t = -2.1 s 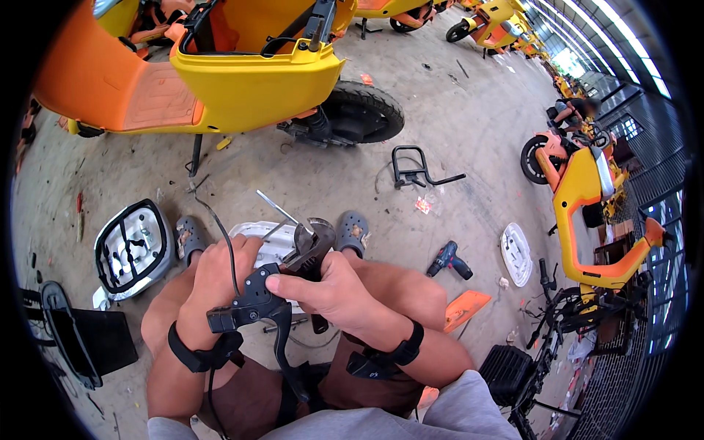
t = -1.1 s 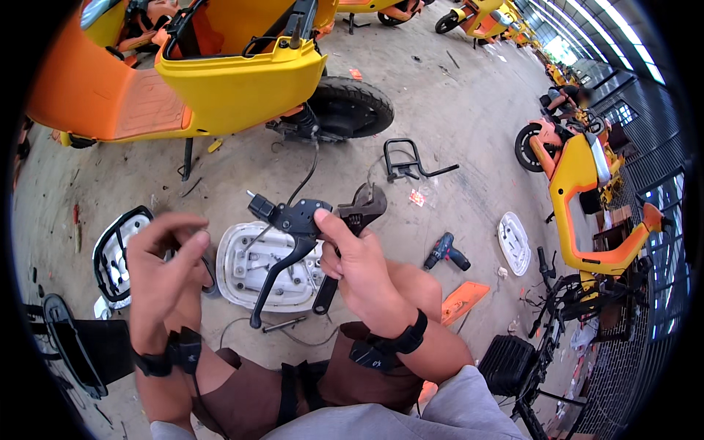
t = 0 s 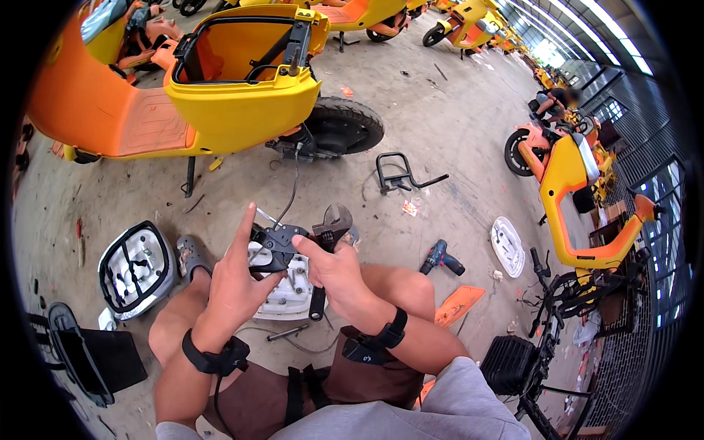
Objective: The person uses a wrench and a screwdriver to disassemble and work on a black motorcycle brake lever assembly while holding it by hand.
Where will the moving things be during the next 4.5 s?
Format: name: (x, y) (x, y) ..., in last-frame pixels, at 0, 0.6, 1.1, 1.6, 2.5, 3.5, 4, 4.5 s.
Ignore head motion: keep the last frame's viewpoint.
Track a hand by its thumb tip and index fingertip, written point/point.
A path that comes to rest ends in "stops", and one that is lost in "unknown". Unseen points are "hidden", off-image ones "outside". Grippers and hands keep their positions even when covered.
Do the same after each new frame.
black brake lever assembly with cable: (277, 246) (269, 257) (266, 263) (265, 256) (259, 243) (262, 246) (275, 239) (284, 238)
adjustable wrench with black handle: (326, 251) (310, 265) (310, 270) (308, 262) (333, 245) (333, 245) (321, 257) (332, 251)
left hand: (280, 276)/(247, 204) (280, 279)/(263, 235) (277, 285)/(258, 237) (283, 273)/(260, 233) (271, 261)/(251, 220) (280, 266)/(258, 219) (279, 265)/(271, 242) (282, 274)/(229, 206)
right hand: (298, 237)/(309, 252) (278, 257)/(283, 265) (279, 265)/(283, 273) (283, 249)/(291, 270) (317, 249)/(320, 223) (321, 245)/(325, 218) (295, 243)/(298, 238) (306, 236)/(309, 225)

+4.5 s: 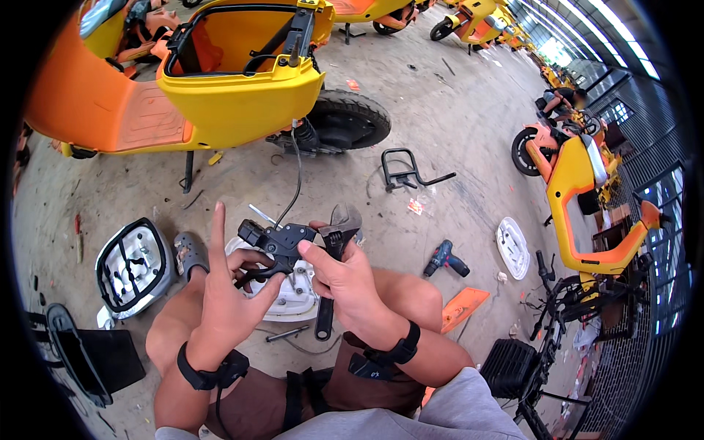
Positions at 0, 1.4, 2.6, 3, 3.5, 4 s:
black brake lever assembly with cable: (282, 244) (248, 244) (252, 251) (255, 256) (249, 245) (252, 244)
adjustable wrench with black handle: (333, 258) (306, 261) (299, 265) (304, 272) (300, 267) (301, 267)
left hand: (279, 282)/(222, 209) (235, 244)/(246, 228) (243, 245)/(244, 235) (246, 249)/(247, 240) (241, 261)/(238, 236) (240, 250)/(242, 237)
right hand: (305, 244)/(309, 229) (290, 272)/(297, 225) (294, 273)/(286, 243) (292, 280)/(290, 245) (288, 275)/(286, 236) (291, 274)/(291, 234)

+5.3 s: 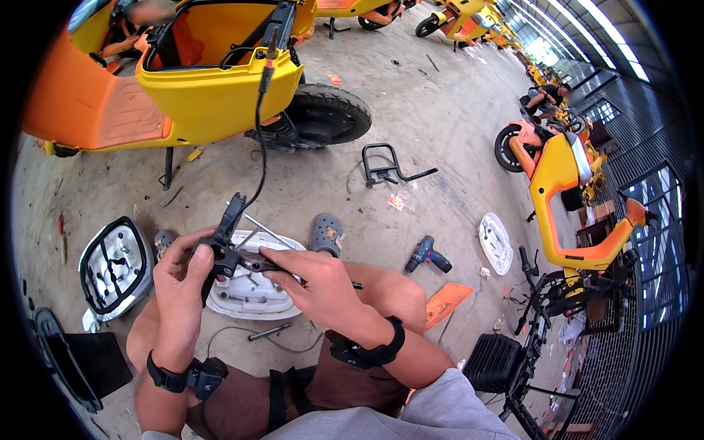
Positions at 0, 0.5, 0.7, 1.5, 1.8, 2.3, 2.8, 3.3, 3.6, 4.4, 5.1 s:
black brake lever assembly with cable: (222, 244) (223, 243) (224, 243) (221, 251) (223, 252) (224, 262) (231, 280) (180, 226) (175, 233) (181, 236) (179, 240)
adjustable wrench with black handle: (284, 269) (275, 271) (277, 272) (278, 272) (273, 272) (275, 274) (294, 281) (297, 264) (286, 281) (278, 300) (287, 266)
left hand: (206, 246)/(214, 234) (209, 252)/(212, 235) (212, 253)/(215, 238) (188, 239)/(220, 238) (185, 235)/(219, 243) (192, 236)/(227, 257) (212, 256)/(230, 279) (158, 219)/(177, 225) (153, 221)/(168, 220) (152, 230)/(174, 234) (158, 233)/(172, 232)
right hand: (271, 273)/(265, 246) (258, 271)/(245, 271) (259, 271)/(246, 268) (262, 279)/(252, 270) (258, 279)/(255, 280) (263, 282)/(266, 267) (270, 295)/(275, 274) (278, 261)/(282, 241) (277, 287)/(284, 293) (268, 301)/(276, 305) (264, 277)/(270, 254)

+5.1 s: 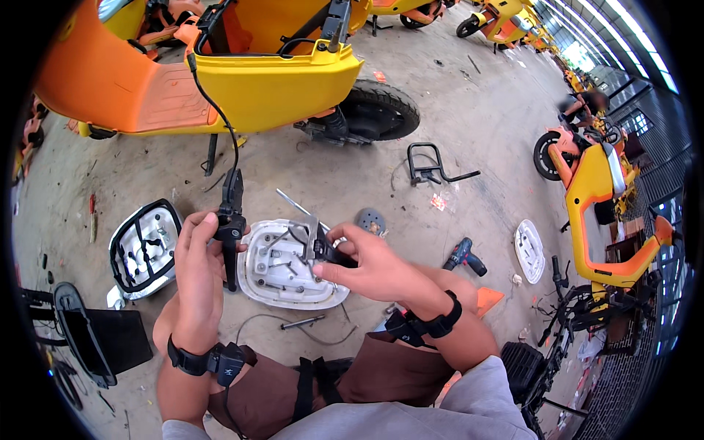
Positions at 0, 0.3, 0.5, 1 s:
black brake lever assembly with cable: (230, 223) (264, 223) (266, 221) (270, 226)
adjustable wrench with black handle: (339, 255) (330, 243) (331, 237) (339, 239)
left hand: (208, 215)/(222, 215) (236, 216)/(251, 214) (241, 214)/(261, 213) (236, 216)/(265, 212)
right hand: (316, 265)/(320, 243) (313, 245)/(317, 233) (320, 238)/(321, 230) (334, 239)/(328, 225)

